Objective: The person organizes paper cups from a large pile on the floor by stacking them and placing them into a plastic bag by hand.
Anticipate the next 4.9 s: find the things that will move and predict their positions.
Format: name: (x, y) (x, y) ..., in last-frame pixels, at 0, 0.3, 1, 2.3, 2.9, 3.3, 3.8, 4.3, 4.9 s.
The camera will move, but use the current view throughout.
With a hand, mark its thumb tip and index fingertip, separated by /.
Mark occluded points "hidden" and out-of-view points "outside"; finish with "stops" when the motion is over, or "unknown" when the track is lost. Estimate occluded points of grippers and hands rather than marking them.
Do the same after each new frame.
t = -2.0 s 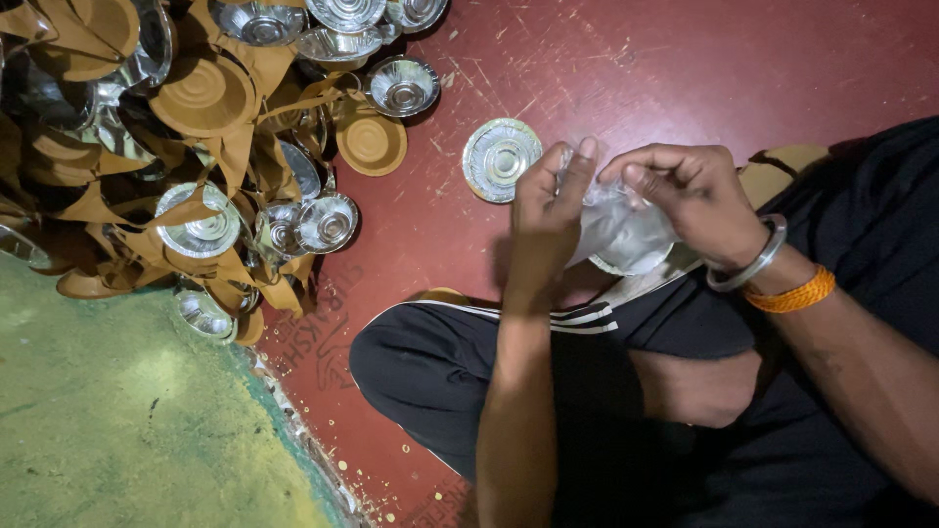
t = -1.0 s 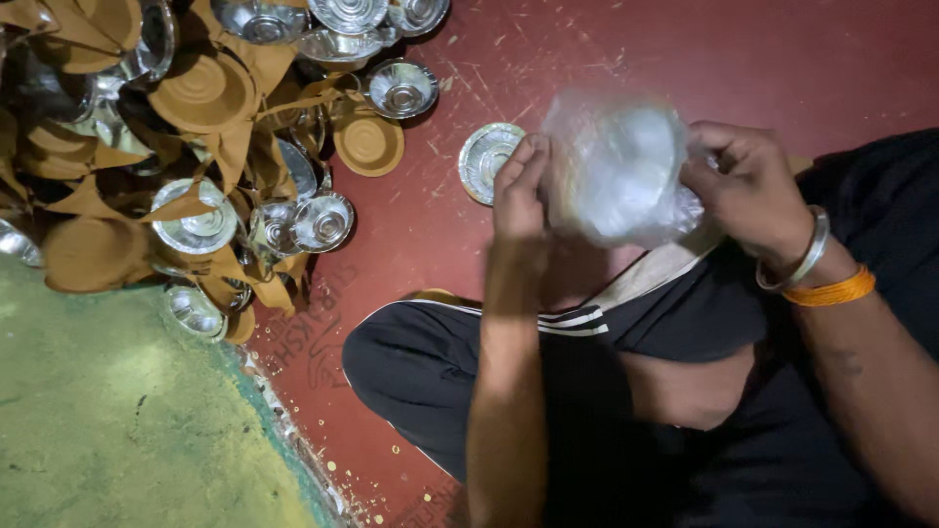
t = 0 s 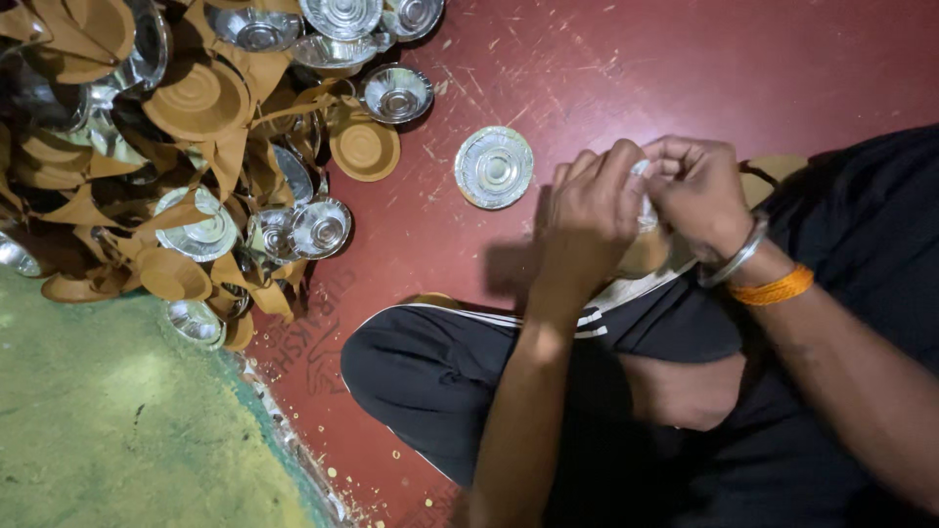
stack of foil-lined paper bowls: (641, 246) (634, 242) (634, 228) (613, 199) (900, 170) hidden hidden hidden hidden
clear plastic bag: (644, 213) (644, 195) (635, 210) (605, 190) (850, 183) hidden hidden hidden hidden
stack of foil-lined paper bowls: (493, 167) (493, 167) (493, 167) (493, 167) (493, 167) (493, 167) (571, 141) (612, 129) (581, 142)
left hand: (639, 169)/(632, 162) (627, 161)/(621, 156) (609, 180)/(621, 178) (571, 162)/(573, 164) (564, 162)/(562, 150) (503, 148)/(493, 142) (545, 162)/(530, 144) (599, 155)/(565, 93) (566, 167)/(514, 107)
right hand: (647, 157)/(639, 155) (624, 226)/(610, 202) (654, 177)/(646, 163) (690, 125)/(682, 117) (873, 232)/(892, 185) outside (618, 136)/(624, 71) (684, 110)/(684, 104) (650, 150)/(643, 129)

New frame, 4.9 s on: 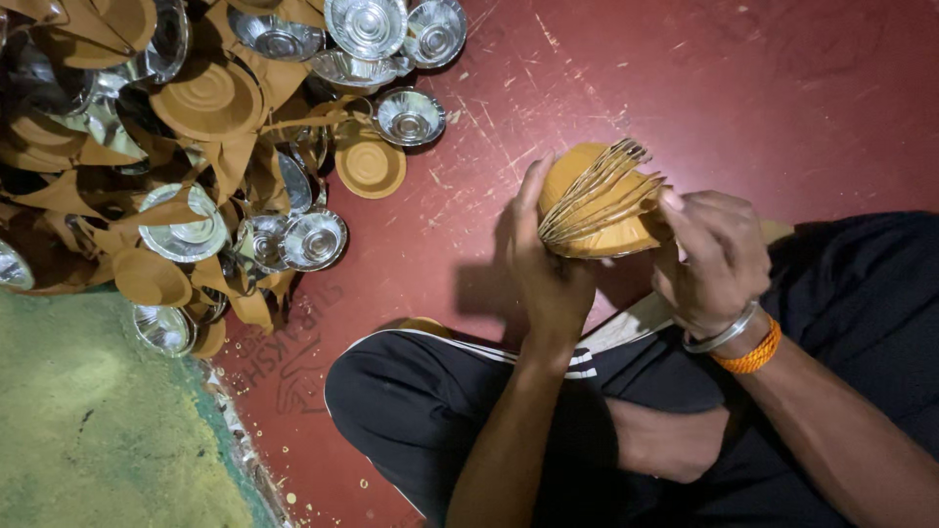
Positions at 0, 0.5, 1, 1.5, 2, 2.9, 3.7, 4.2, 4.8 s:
stack of foil-lined paper bowls: (599, 201) (606, 209) (605, 212) (622, 204) (677, 136) (760, 82) (736, 73) (646, 163) (644, 253)
foil-lined paper bowl: (408, 117) (408, 117) (408, 117) (408, 117) (408, 117) (598, 60) hidden hidden hidden
foil-lined paper bowl: outside outside outside outside outside outside (584, 69) hidden hidden
left hand: (580, 221)/(539, 159) (601, 218)/(550, 162) (586, 226)/(557, 165) (582, 223)/(572, 164) (477, 154)/(450, 104) (595, 88)/(594, 73) (600, 109)/(609, 92) (649, 163)/(637, 147) (565, 195)/(544, 180)
right hand: (660, 218)/(661, 200) (670, 219)/(660, 192) (652, 216)/(661, 215) (666, 218)/(680, 171) (708, 117)/(724, 126) (785, 79)/(781, 62) (766, 63)/(757, 63) (661, 160)/(649, 122) outside

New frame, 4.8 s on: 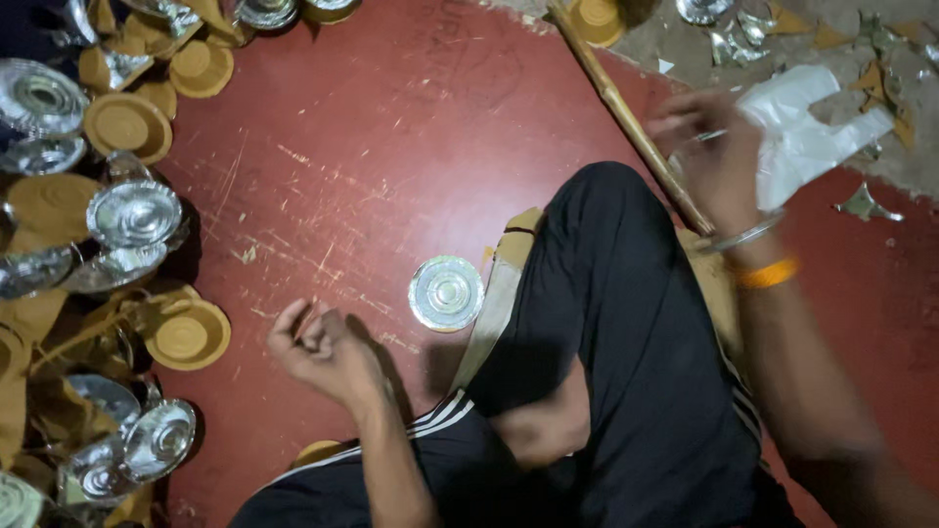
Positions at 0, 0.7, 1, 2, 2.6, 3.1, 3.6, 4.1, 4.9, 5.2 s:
clear plastic bag: hidden hidden hidden (510, 226) (409, 299) (406, 320) (411, 324) (406, 317) (335, 342) (302, 367)
translucent white plastic bag: hidden hidden hidden (499, 233) (342, 268) (345, 273) (354, 270) (352, 266) (369, 262) (360, 275)
left hand: (327, 310)/(302, 310) (422, 288)/(419, 277) (400, 296)/(393, 284) (411, 297)/(426, 281) (374, 299)/(379, 290) (390, 295)/(389, 311) (367, 286)/(390, 310) (381, 290)/(379, 302) (199, 382)/(248, 352) (181, 397)/(227, 368)
right hand: (677, 134)/(670, 114) (664, 138)/(672, 144) (704, 157)/(753, 137) (505, 303)/(495, 301) (410, 280)/(410, 267) (402, 298)/(404, 291) (393, 294)/(404, 291) (392, 292)/(401, 285) (435, 253)/(430, 245) (444, 240)/(426, 229)

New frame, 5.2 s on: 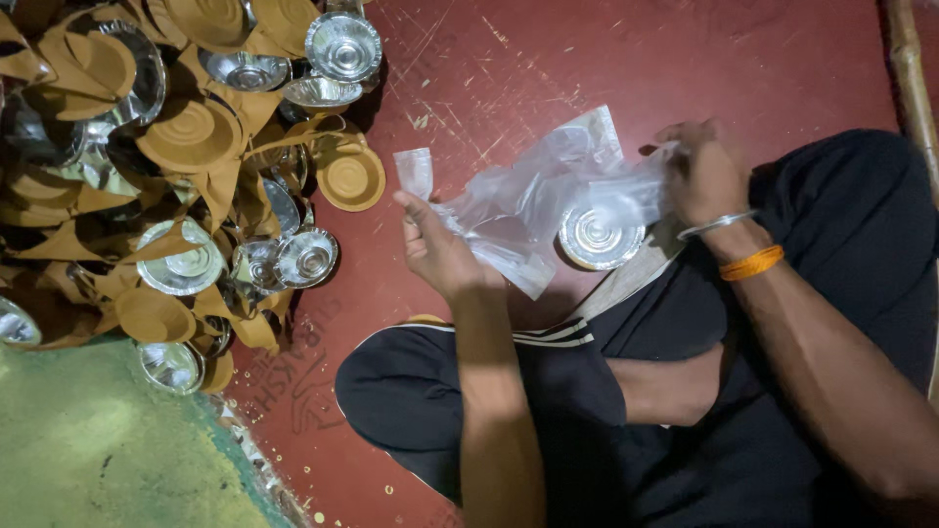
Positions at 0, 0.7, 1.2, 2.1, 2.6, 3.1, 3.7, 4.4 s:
clear plastic bag: (499, 223) (566, 274) (510, 233) (510, 192) (521, 216) (578, 231) (579, 232) (603, 191)
translucent white plastic bag: (590, 158) (552, 138) (525, 155) (563, 130) (758, 33) hidden hidden hidden
left hand: (399, 199)/(434, 192) (518, 193)/(533, 199) (441, 180)/(456, 194) (470, 159)/(470, 145) (490, 172)/(491, 164) (570, 172)/(583, 165) (567, 168)/(562, 188) (527, 172)/(541, 161)
right hand: (670, 164)/(659, 143) (555, 189)/(559, 186) (678, 108)/(675, 114) (579, 173)/(569, 130) (808, 71)/(826, 53) (782, 204)/(801, 165) (590, 195)/(579, 199) (645, 142)/(633, 168)

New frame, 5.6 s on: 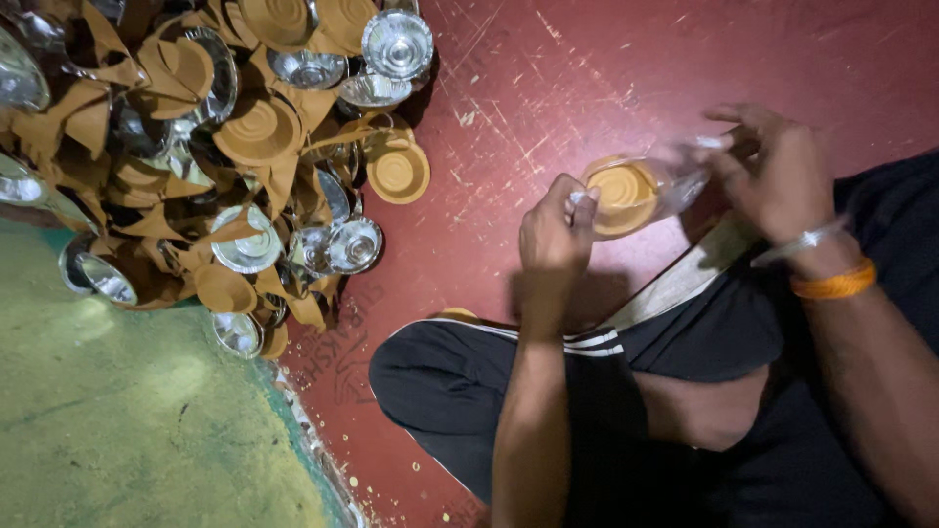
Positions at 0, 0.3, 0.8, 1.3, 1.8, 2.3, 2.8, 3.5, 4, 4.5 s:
stack of foil-lined paper bowls: (621, 197) (631, 233) (632, 243) (625, 198) (644, 243) (648, 238) (599, 225) (646, 239) (662, 249) hidden
clear plastic bag: (641, 194) (634, 215) (636, 217) (628, 191) (643, 229) (639, 217) (593, 218) (642, 223) (660, 242) hidden
left hand: (597, 195)/(584, 206) (616, 188)/(614, 195) (621, 195)/(616, 199) (588, 182)/(581, 200) (633, 196)/(634, 212) (630, 189)/(621, 202) (563, 180)/(564, 198) (613, 199)/(608, 198) (637, 218)/(638, 217) (623, 178)/(630, 196)
right hand: (700, 167)/(717, 166) (647, 211)/(632, 200) (625, 239)/(612, 205) (691, 188)/(678, 181) (650, 193)/(643, 179) (640, 229)/(640, 211) (669, 180)/(671, 154) (658, 209)/(648, 192) (651, 208)/(643, 176) outside

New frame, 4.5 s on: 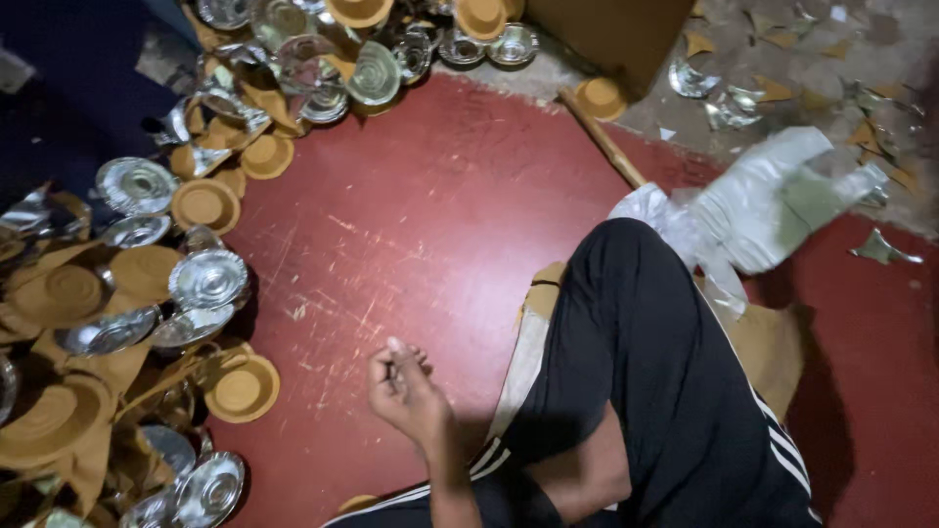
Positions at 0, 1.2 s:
left hand: (394, 349)/(408, 358) outside
right hand: (812, 96)/(817, 105) (695, 273)/(709, 258)

